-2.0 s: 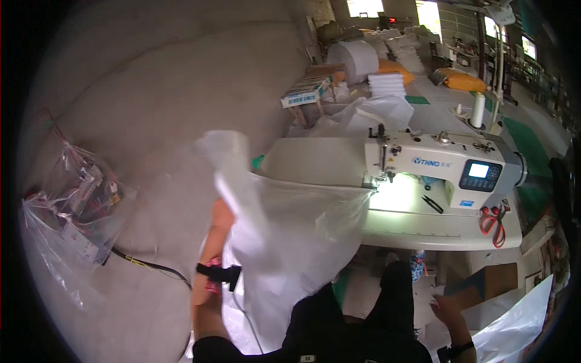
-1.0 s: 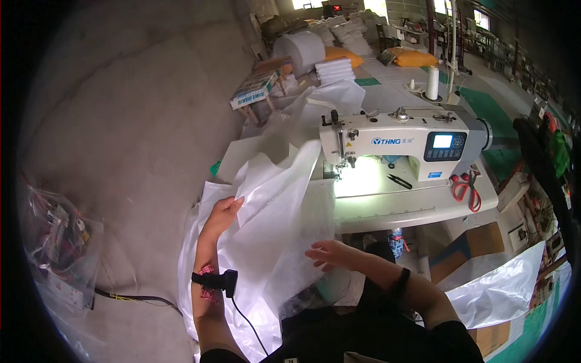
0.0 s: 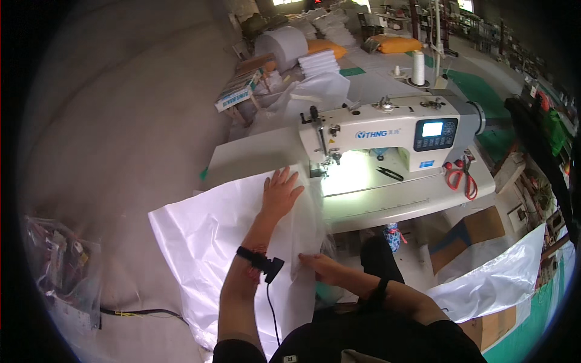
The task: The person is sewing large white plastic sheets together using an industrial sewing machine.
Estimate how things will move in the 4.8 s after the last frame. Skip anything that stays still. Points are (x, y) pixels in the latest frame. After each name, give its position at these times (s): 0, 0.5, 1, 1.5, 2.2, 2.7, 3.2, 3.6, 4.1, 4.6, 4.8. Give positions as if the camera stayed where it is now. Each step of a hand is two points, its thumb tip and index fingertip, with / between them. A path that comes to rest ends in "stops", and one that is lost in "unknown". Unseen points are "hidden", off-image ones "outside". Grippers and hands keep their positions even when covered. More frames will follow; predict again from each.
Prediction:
large white plastic sheet: (238, 259) (253, 257) (253, 255) (256, 250) (260, 251) (266, 256) (264, 251) (262, 250) (261, 246) stops
left hand: (300, 190)/(294, 176) (306, 203)/(297, 187) (313, 183)/(308, 181) (319, 177)/(317, 179) (324, 176)/(326, 181) (330, 179)/(331, 182) (330, 180)/(324, 185) (323, 181)/(320, 176) (324, 186)/(325, 181) (324, 185)/(325, 183) (330, 188)/(328, 188)
right hand: (301, 255)/(297, 262) (314, 264)/(310, 273) (322, 262)/(327, 265) (320, 186)/(320, 186) (319, 224)/(319, 220) (347, 192)/(345, 192) (334, 196)/(333, 197) (334, 203)/(333, 197) (332, 199)/(332, 199) (332, 197)/(331, 196) (335, 207)/(336, 205)

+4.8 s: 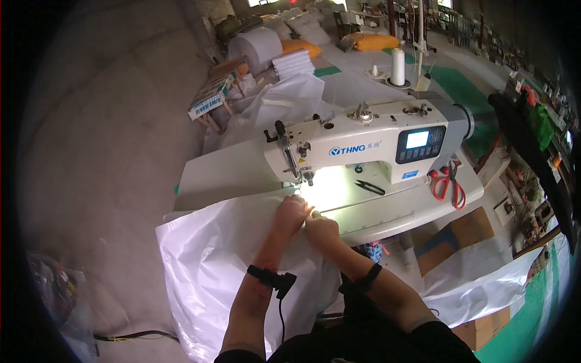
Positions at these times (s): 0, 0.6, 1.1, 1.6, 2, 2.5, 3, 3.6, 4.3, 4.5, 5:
large white plastic sheet: (240, 270) (240, 267) (239, 272) (237, 266) (236, 263) (233, 239) (231, 240) (233, 261) (220, 282) (215, 295) (210, 294)
left hand: (306, 206)/(303, 205) (309, 206)/(307, 203) (311, 215)/(308, 211) (304, 207)/(302, 204) (279, 236)/(272, 231) (226, 220)/(226, 212) (229, 207)/(225, 193) (245, 247)/(232, 232) (233, 315)/(227, 308) (194, 309)/(195, 306) (218, 333)/(215, 338)
right hand: (311, 226)/(312, 223) (314, 174)/(312, 172) (313, 171)/(319, 183) (331, 239)/(330, 239) (324, 280)/(321, 277) (253, 278)/(245, 268) (272, 312)/(260, 303) (299, 313)/(294, 308) (288, 322)/(286, 323) (244, 326)/(246, 330) (209, 356)/(206, 351)

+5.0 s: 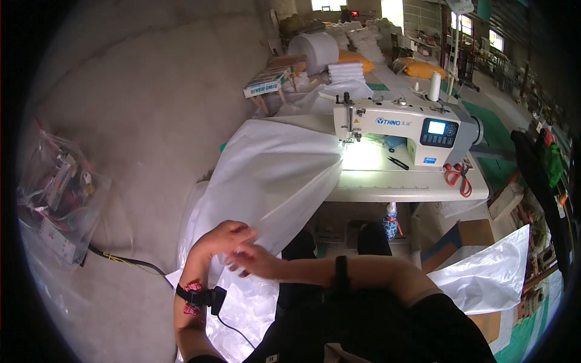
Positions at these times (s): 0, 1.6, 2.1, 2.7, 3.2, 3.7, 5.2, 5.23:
large white plastic sheet: (261, 195) (251, 194) (265, 201) (274, 215) (276, 208) (280, 207) (279, 190) (279, 190)
left hand: (252, 234)/(244, 242) (230, 221)/(237, 214) (263, 256)/(270, 245) (308, 281)/(306, 274) (335, 249)/(326, 251) (348, 253)/(342, 253) (343, 204)/(341, 208) (339, 208)/(337, 211)
right hand: (231, 258)/(227, 258) (261, 237)/(279, 236) (287, 263)/(288, 269) (315, 283)/(316, 285) (330, 287)/(331, 286) (344, 175)/(345, 174) (348, 183)/(349, 183) (348, 187)/(349, 185)

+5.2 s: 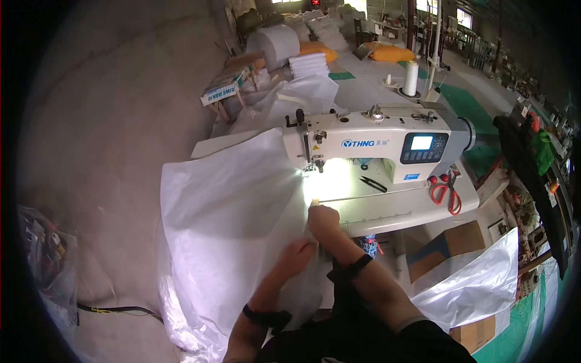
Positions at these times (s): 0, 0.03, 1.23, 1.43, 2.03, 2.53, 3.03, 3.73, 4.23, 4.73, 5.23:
large white plastic sheet: (236, 236) (236, 236) (240, 204) (237, 209) (240, 190) (235, 193) (238, 215) (242, 225) (239, 234) (238, 242) (236, 245)
left hand: (311, 246)/(309, 248) (307, 250)/(305, 252) (246, 231)/(239, 218) (235, 243)/(224, 230) (222, 204)/(222, 193) (208, 219)/(205, 212) (209, 217)/(202, 205) (238, 224)/(231, 216) (281, 283)/(269, 281) (275, 273)/(272, 274) (255, 275)/(254, 273)
right hand: (315, 215)/(317, 212) (315, 219)/(317, 215) (315, 233)/(312, 241) (303, 282)/(298, 265) (245, 245)/(239, 231) (253, 247)/(247, 233) (307, 291)/(299, 279) (326, 290)/(322, 287) (310, 291)/(309, 292) (272, 299)/(277, 300) (256, 318)/(266, 315)

